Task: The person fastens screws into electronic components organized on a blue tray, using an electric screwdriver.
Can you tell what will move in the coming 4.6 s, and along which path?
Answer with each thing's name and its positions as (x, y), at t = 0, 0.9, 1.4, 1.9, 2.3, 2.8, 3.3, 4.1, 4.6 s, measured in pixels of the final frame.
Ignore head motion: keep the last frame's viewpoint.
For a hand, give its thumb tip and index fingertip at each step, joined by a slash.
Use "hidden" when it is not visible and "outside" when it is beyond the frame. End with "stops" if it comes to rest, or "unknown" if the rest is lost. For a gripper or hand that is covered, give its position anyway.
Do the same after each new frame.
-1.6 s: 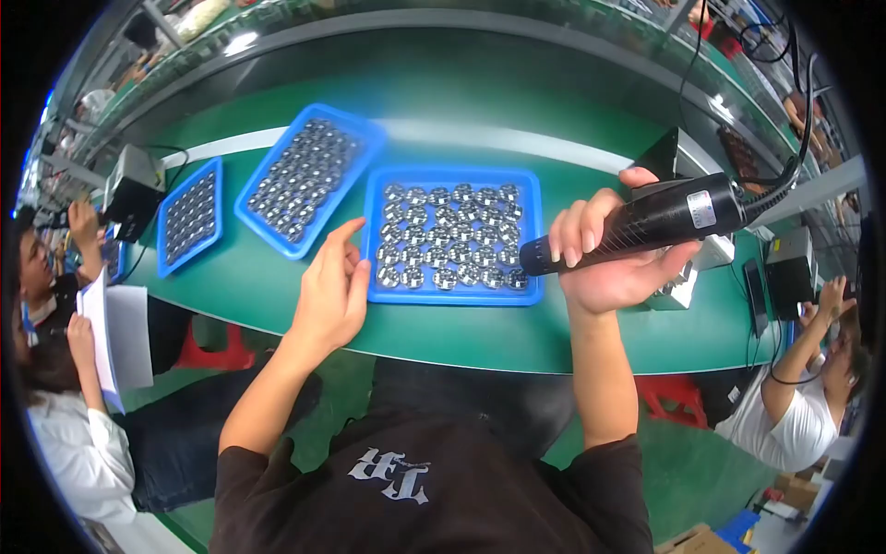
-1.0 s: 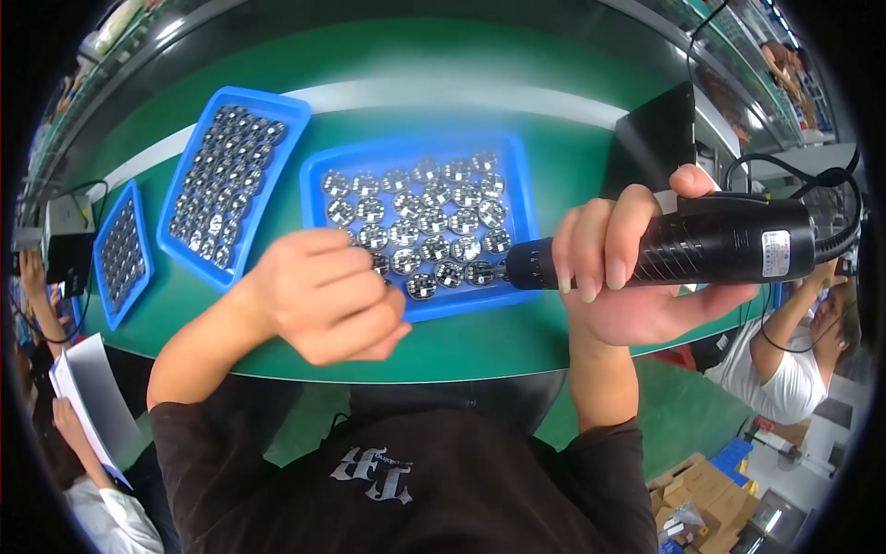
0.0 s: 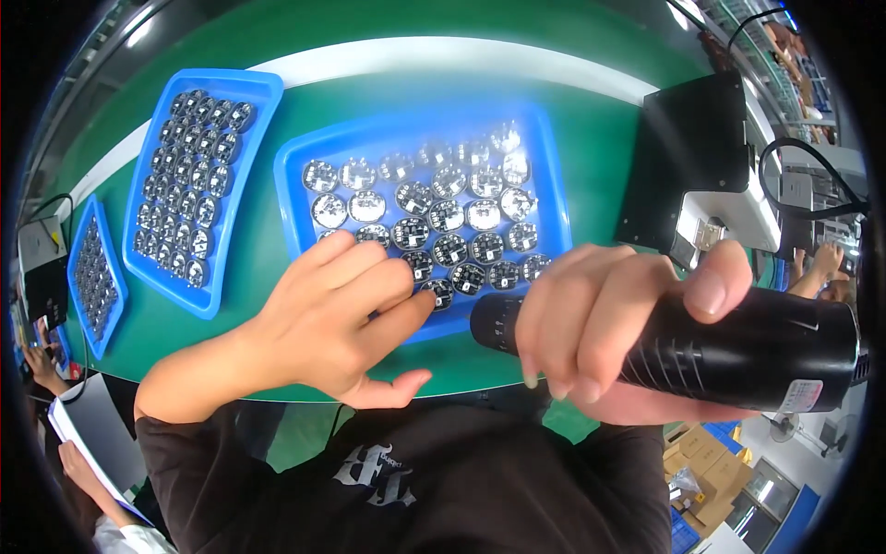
black electric screwdriver: (678, 339) (633, 331) (598, 321) (557, 406) (574, 362) (847, 326) (818, 331) (581, 380) (551, 410)
left hand: (411, 370)/(412, 305) (376, 380)/(356, 331) (384, 370)/(360, 329) (383, 377)/(367, 320) (387, 374)/(373, 319) (381, 331)/(392, 296) (368, 349)/(372, 310) (389, 366)/(375, 317) (392, 367)/(365, 324)
right hand: (749, 416)/(704, 287) (762, 423)/(639, 175) (738, 435)/(574, 170) (660, 509)/(469, 227) (497, 501)/(402, 249) unknown

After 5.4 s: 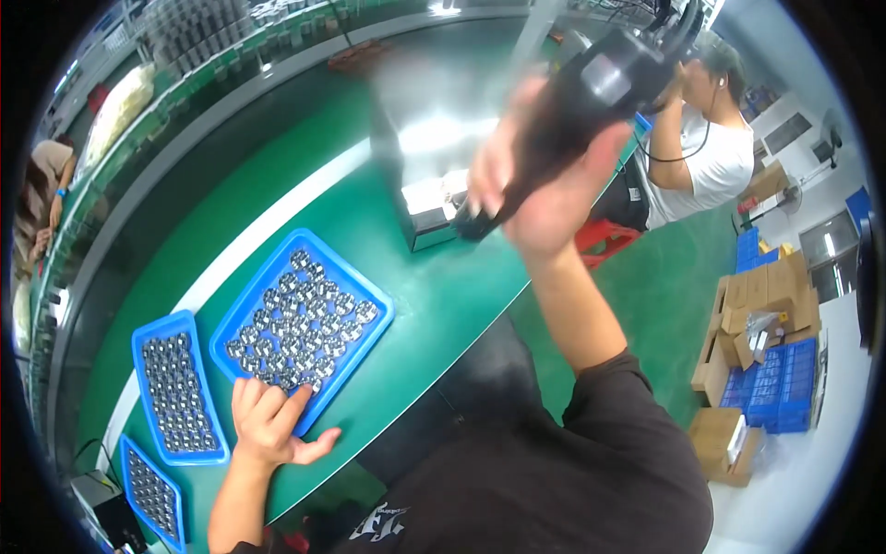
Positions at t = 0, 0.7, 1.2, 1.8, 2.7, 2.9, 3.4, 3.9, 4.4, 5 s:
black electric screwdriver: (565, 125) (478, 197) (251, 346) (246, 355) (254, 355) (400, 222) (561, 107) (498, 202) (494, 216) (466, 226)
left hand: (330, 430)/(303, 394) (324, 433)/(298, 416) (322, 431)/(293, 413) (320, 431)/(292, 411) (327, 433)/(296, 411) (321, 435)/(295, 414) (301, 423)/(288, 409) (292, 415)/(285, 405) (288, 415)/(282, 407) (274, 411)/(271, 401)
right hand: (643, 135)/(506, 79) (607, 176)/(422, 109) (282, 342)/(213, 304) (263, 374)/(227, 323) (278, 401)/(227, 343) (553, 220)/(296, 184) (642, 83)/(517, 52) (542, 167)/(449, 172) (524, 184)/(449, 191) (465, 234)/(429, 233)

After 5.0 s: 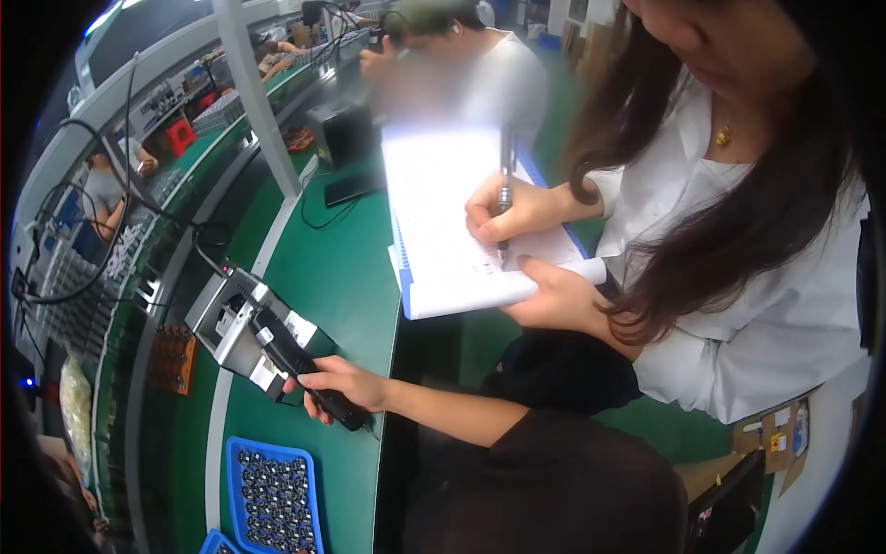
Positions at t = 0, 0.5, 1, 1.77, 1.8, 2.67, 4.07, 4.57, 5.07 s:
left hand: outside/(301, 552) outside outside outside outside outside unknown

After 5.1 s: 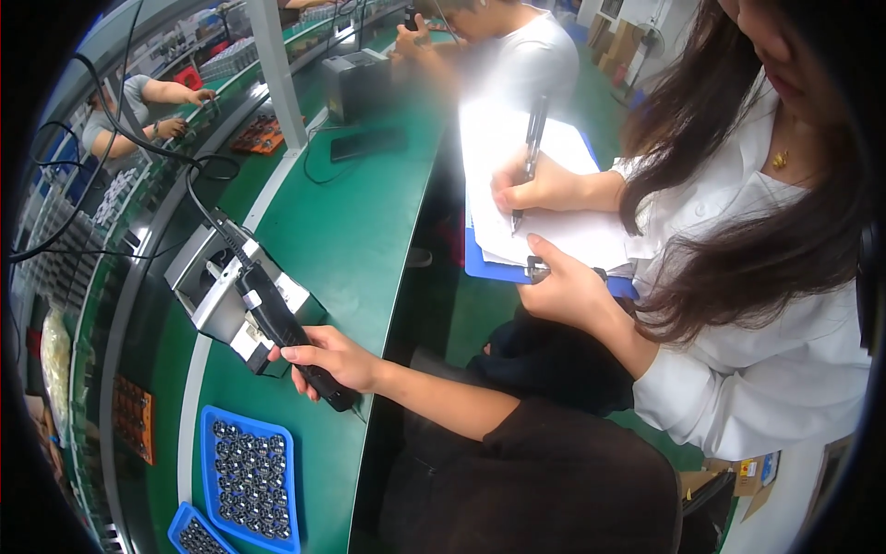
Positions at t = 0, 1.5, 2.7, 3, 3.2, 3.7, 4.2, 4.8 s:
black electric screwdriver: (292, 337) (321, 311) (202, 230) (204, 240) (209, 263) (170, 445) (164, 448) (160, 457)
left hand: outside (321, 547)/(286, 532) (313, 544)/(290, 537) (311, 541)/(288, 534) (310, 543)/(286, 534) (299, 544)/(275, 540) (289, 540)/(266, 532) (279, 546)/(270, 546)
right hand: (285, 349)/(275, 357) (341, 281)/(278, 313) (202, 214)/(185, 221) (199, 226)/(188, 228) (206, 243)/(181, 247) (160, 427)/(115, 415) (176, 477)/(163, 470) (162, 455)/(143, 423)

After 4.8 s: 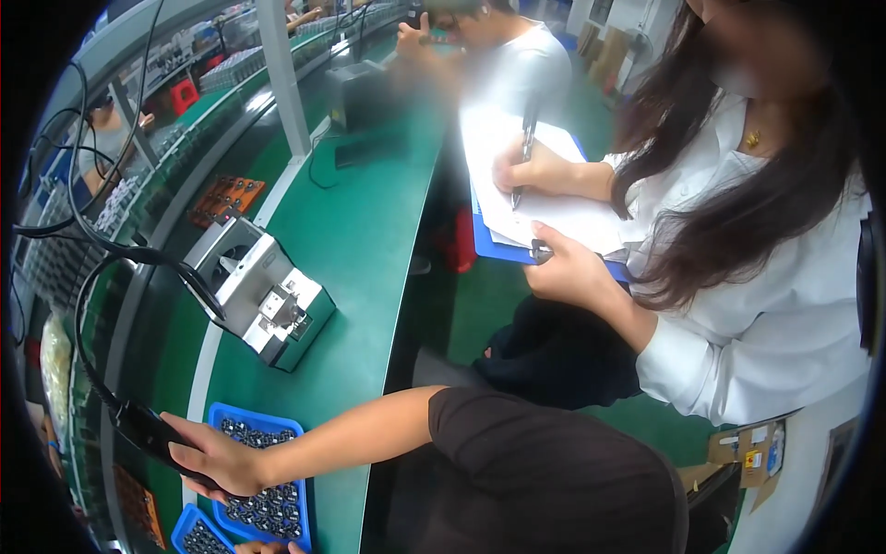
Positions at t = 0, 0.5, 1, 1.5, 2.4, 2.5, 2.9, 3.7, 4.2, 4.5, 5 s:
black electric screwdriver: (169, 446) (168, 443) (165, 438) (169, 436) (170, 414) (169, 419) (179, 434) (166, 424) (184, 426) (192, 386) (195, 439)
left hand: (287, 542)/(278, 543) (287, 544)/(284, 552) (282, 547)/(282, 548) (285, 544)/(289, 543) (289, 545)/(299, 547) (290, 548)/(297, 550) (294, 553)/(291, 548) (291, 546)/(290, 550) (292, 544)/(287, 544) (300, 532)/(289, 533) (318, 548)/(291, 536)
right hand: (173, 440)/(152, 415) (173, 438)/(148, 420) (169, 431)/(148, 425) (168, 421)/(142, 410) (176, 396)/(154, 414) (176, 394)/(154, 407) (178, 409)/(153, 418) (175, 404)/(155, 417) (180, 396)/(157, 412) (200, 354)/(167, 389) (179, 408)/(140, 422)

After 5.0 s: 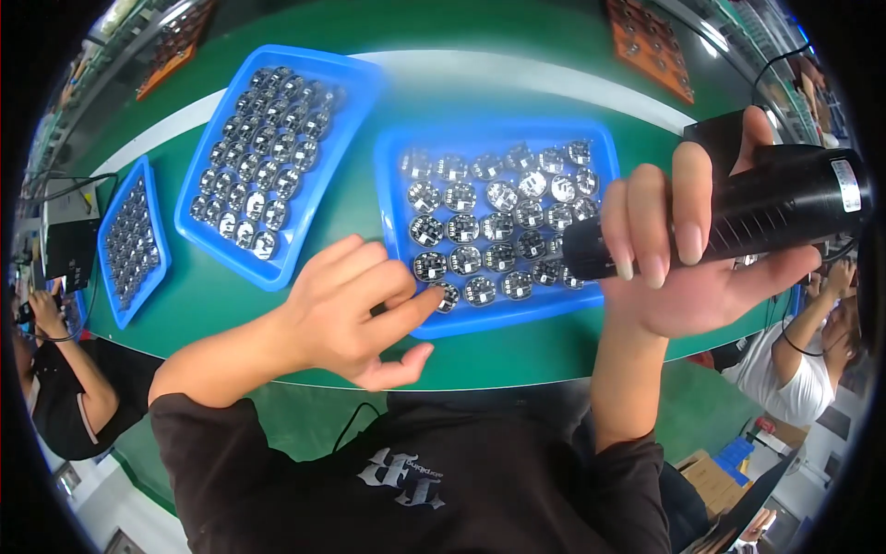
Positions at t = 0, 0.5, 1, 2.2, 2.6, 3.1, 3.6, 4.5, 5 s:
black electric screwdriver: (727, 215) (706, 236) (662, 257) (616, 374) (794, 330) (844, 278) (848, 315) (802, 263) (713, 166)
left hand: (413, 337)/(428, 297) (405, 336)/(419, 296) (416, 341)/(431, 295) (424, 354)/(412, 311) (414, 331)/(425, 292) (405, 316)/(406, 288) (401, 323)/(403, 295) (416, 302)/(418, 267) (423, 311)/(430, 264)
right hand: (817, 274)/(753, 82) (818, 286)/(717, 56) (777, 361)/(566, 71) (446, 286)/(380, 267) (788, 412)/(730, 231) (860, 300)/(848, 233) unknown

